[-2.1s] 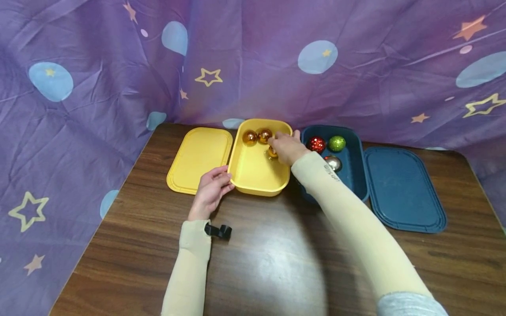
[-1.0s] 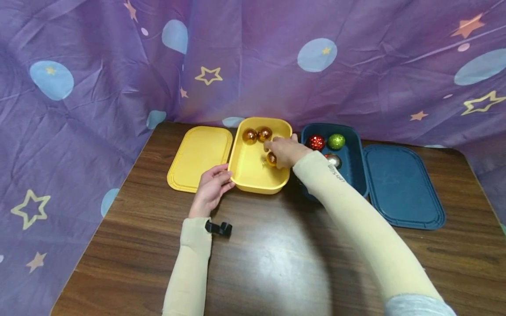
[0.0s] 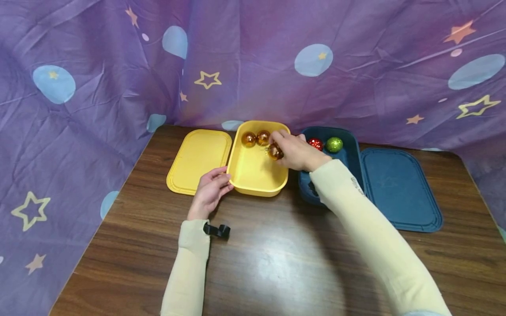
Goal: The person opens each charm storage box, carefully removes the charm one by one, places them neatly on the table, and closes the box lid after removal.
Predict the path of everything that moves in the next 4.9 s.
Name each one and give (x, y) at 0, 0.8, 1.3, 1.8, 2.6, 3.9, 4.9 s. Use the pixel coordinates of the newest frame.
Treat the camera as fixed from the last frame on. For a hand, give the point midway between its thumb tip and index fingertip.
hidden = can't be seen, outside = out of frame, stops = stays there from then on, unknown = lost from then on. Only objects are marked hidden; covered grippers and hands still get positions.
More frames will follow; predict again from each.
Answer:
shiny copper ball ornament: (275, 151) (273, 151) (268, 160) (261, 174) (250, 195) (239, 210) (237, 209)
right hand: (280, 154) (278, 152) (275, 160) (269, 175) (258, 196) (247, 211) (246, 209)

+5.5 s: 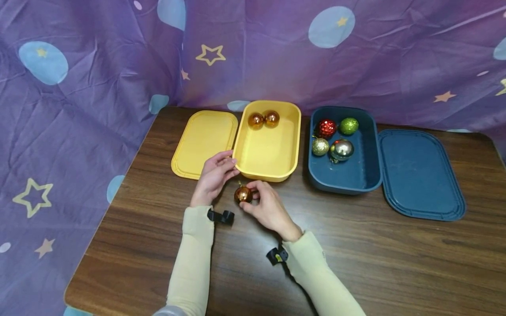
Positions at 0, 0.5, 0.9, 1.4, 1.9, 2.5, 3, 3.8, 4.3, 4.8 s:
shiny copper ball ornament: (255, 121) (255, 121) (255, 121) (255, 121) (255, 121) (255, 121) (255, 121) (254, 122) (252, 127) (252, 133)
right hand: (252, 195) (251, 194) (253, 193) (257, 193) (270, 156) (270, 121) (267, 124) (262, 127) (260, 129) (258, 133)

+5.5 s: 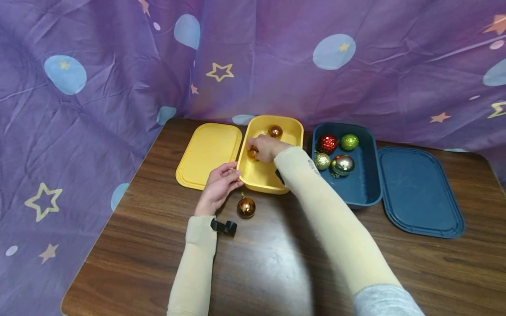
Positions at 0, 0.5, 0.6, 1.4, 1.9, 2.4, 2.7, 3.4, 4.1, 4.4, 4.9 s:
shiny copper ball ornament: (254, 153) (257, 147) (257, 146) (261, 143) (263, 144) (276, 149) (281, 156) (293, 176) (290, 195) (286, 200) (284, 207)
right hand: (259, 153) (262, 148) (262, 148) (265, 146) (266, 147) (278, 151) (283, 159) (293, 180) (291, 197) (289, 203) (287, 210)

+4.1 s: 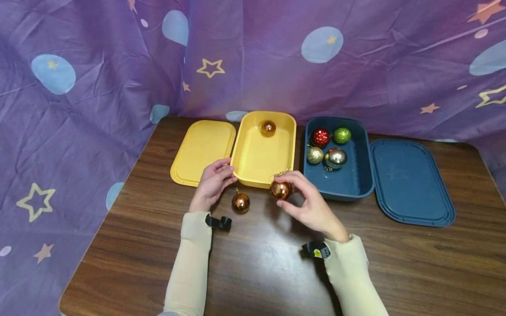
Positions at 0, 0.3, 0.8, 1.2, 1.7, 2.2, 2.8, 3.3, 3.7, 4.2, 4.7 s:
shiny copper ball ornament: (281, 189) (278, 194) (276, 201) (275, 205) (273, 208) (273, 210) (272, 208) stops
right hand: (283, 191) (282, 197) (281, 204) (281, 205) (279, 208) (280, 209) (279, 208) (280, 206) stops

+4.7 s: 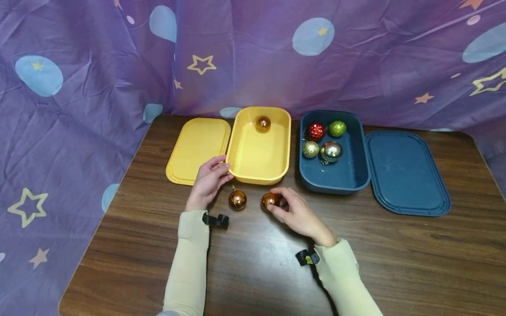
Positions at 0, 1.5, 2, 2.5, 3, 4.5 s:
right hand: (277, 199) (283, 193) (289, 176) (289, 139) (272, 128) (269, 131)

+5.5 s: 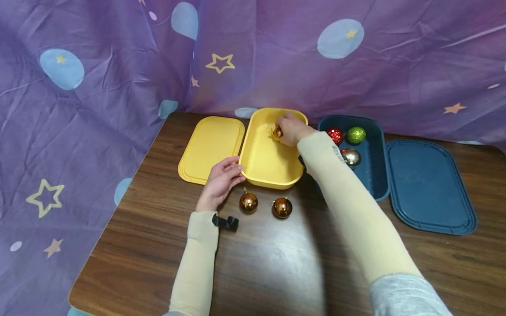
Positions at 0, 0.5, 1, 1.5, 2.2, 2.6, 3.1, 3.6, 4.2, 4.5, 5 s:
shiny copper ball ornament: (278, 133) (276, 143) (275, 152) (274, 151) (275, 149) (271, 149) (270, 149) (266, 149) (276, 152) (284, 157) (296, 169)
right hand: (287, 134) (283, 143) (285, 154) (283, 155) (283, 152) (278, 152) (275, 152) (273, 152) (280, 153) (288, 157) (300, 169)

